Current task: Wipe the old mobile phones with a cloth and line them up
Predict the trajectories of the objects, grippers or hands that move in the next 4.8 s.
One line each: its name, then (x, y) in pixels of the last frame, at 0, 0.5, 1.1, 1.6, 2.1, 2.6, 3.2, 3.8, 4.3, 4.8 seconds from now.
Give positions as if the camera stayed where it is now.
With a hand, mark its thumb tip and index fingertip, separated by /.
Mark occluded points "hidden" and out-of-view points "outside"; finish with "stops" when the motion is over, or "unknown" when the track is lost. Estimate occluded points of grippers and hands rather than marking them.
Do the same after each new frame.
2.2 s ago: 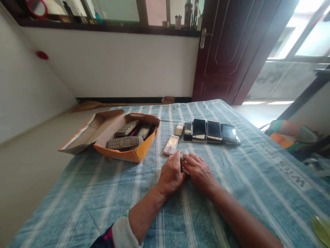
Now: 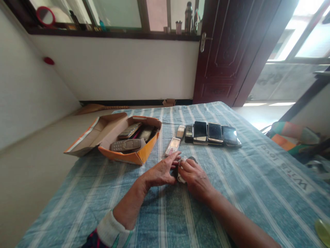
small white cloth: (180, 173) (177, 182) (189, 170) (188, 168) (199, 159) (200, 159) (199, 161) (188, 160) (187, 163) (198, 155)
left hand: (176, 183)/(183, 153) (173, 183)/(184, 158) (180, 183)/(186, 162) (183, 183)/(188, 162) (181, 180)/(187, 158) (182, 179)/(189, 159) (181, 178)/(188, 156) stops
right hand: (180, 173)/(177, 173) (174, 185)/(178, 188) (191, 170)/(187, 175) (190, 167)/(185, 169) (203, 160)/(194, 161) (203, 160)/(195, 160) (202, 161)/(193, 159) (189, 171)/(186, 172) (188, 169)/(183, 172) (200, 160)/(193, 163)

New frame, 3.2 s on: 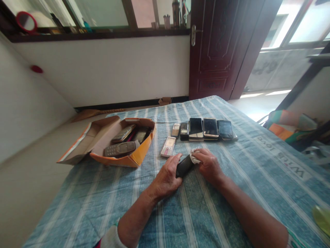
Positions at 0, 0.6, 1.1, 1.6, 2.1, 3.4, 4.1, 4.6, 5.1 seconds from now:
small white cloth: (195, 158) (184, 159) (183, 162) (193, 153) (180, 167) (189, 159) (196, 154) (189, 156) (193, 154)
right hand: (198, 158)/(189, 157) (185, 170)/(182, 172) (184, 168)/(179, 171) (196, 158)/(188, 161) (182, 171)/(178, 176) (190, 163)/(186, 168) (199, 156)/(192, 154) (193, 159)/(186, 158) (194, 158)/(189, 162)

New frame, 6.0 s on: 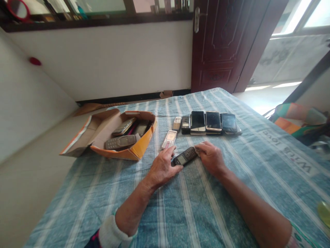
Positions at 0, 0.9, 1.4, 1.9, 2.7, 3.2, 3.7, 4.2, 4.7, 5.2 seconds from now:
small white cloth: (197, 149) (196, 150) (197, 151) (197, 152) (198, 151) (199, 150) (198, 145) (177, 160) (194, 150) (200, 148)
left hand: (180, 167)/(178, 150) (180, 168)/(176, 162) (179, 168)/(175, 162) (180, 168)/(176, 162) (180, 168)/(177, 162) (179, 166)/(178, 161) (178, 163)/(180, 149) (178, 161)/(180, 146) (178, 163)/(180, 148) (179, 164)/(182, 156)
right hand: (201, 150)/(193, 149) (199, 151)/(192, 150) (200, 150)/(192, 148) (200, 150)/(193, 148) (200, 150)/(193, 148) (201, 149)/(194, 147) (201, 149)/(193, 152) (177, 168)/(172, 171) (197, 152)/(192, 157) (203, 150)/(195, 149)

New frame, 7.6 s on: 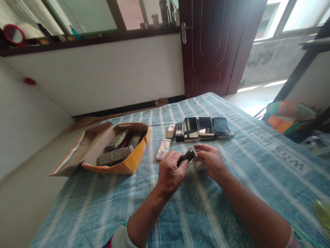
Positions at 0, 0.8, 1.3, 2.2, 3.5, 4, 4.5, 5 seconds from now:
black keypad mobile phone: (186, 157) (182, 158) (180, 161) (176, 165) (178, 167) (178, 167) (180, 165) (178, 166)
small white cloth: (193, 152) (189, 148) (187, 155) (182, 158) (186, 155) (185, 155) (190, 155) (186, 162)
left hand: (185, 160)/(186, 160) (184, 159)/(184, 159) (180, 163)/(181, 162) (174, 168)/(177, 166) (174, 172)/(176, 171) (175, 172)/(176, 172) (175, 171)/(176, 172) (177, 170)/(177, 169)
right hand: (195, 154)/(192, 148) (193, 153)/(185, 150) (191, 157)/(181, 156) (184, 162)/(176, 160) (189, 159)/(180, 158) (187, 160)/(179, 161) (194, 156)/(187, 153) (189, 160)/(182, 156)

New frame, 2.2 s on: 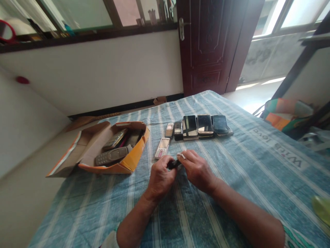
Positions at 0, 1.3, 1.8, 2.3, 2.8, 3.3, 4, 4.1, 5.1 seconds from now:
small white cloth: (181, 156) (185, 153) (184, 153) (189, 154) (185, 160) (182, 160) (180, 157) (179, 158) (184, 160)
right hand: (184, 161)/(175, 159) (188, 157)/(179, 157) (187, 158)/(178, 160) (193, 154)/(186, 152) (189, 158)/(182, 155) (187, 162)/(178, 160) (184, 158)/(177, 156) (184, 158)/(176, 156) (185, 160)/(178, 159)

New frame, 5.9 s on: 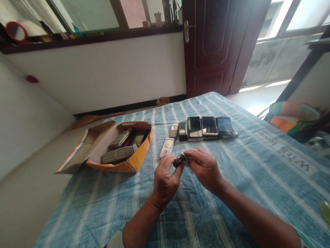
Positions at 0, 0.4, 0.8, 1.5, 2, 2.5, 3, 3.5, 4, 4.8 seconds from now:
small white cloth: (186, 158) (186, 159) (190, 154) (187, 157) (187, 157) (187, 162) (191, 157) (188, 156) (183, 163) (178, 166)
left hand: (182, 164)/(180, 161) (181, 164)/(180, 162) (184, 166)/(183, 165) (183, 165)/(182, 164) (180, 160)/(177, 155) (171, 168)/(171, 164) (179, 167)/(177, 166) (177, 167)/(176, 163) (177, 171)/(176, 168) (177, 171)/(177, 171)
right hand: (190, 158)/(182, 155) (189, 162)/(181, 161) (194, 155)/(185, 152) (192, 160)/(183, 162) (192, 157)/(183, 155) (193, 163)/(185, 166) (195, 156)/(187, 157) (192, 158)/(186, 159) (184, 169)/(182, 175) (179, 174)/(181, 182)

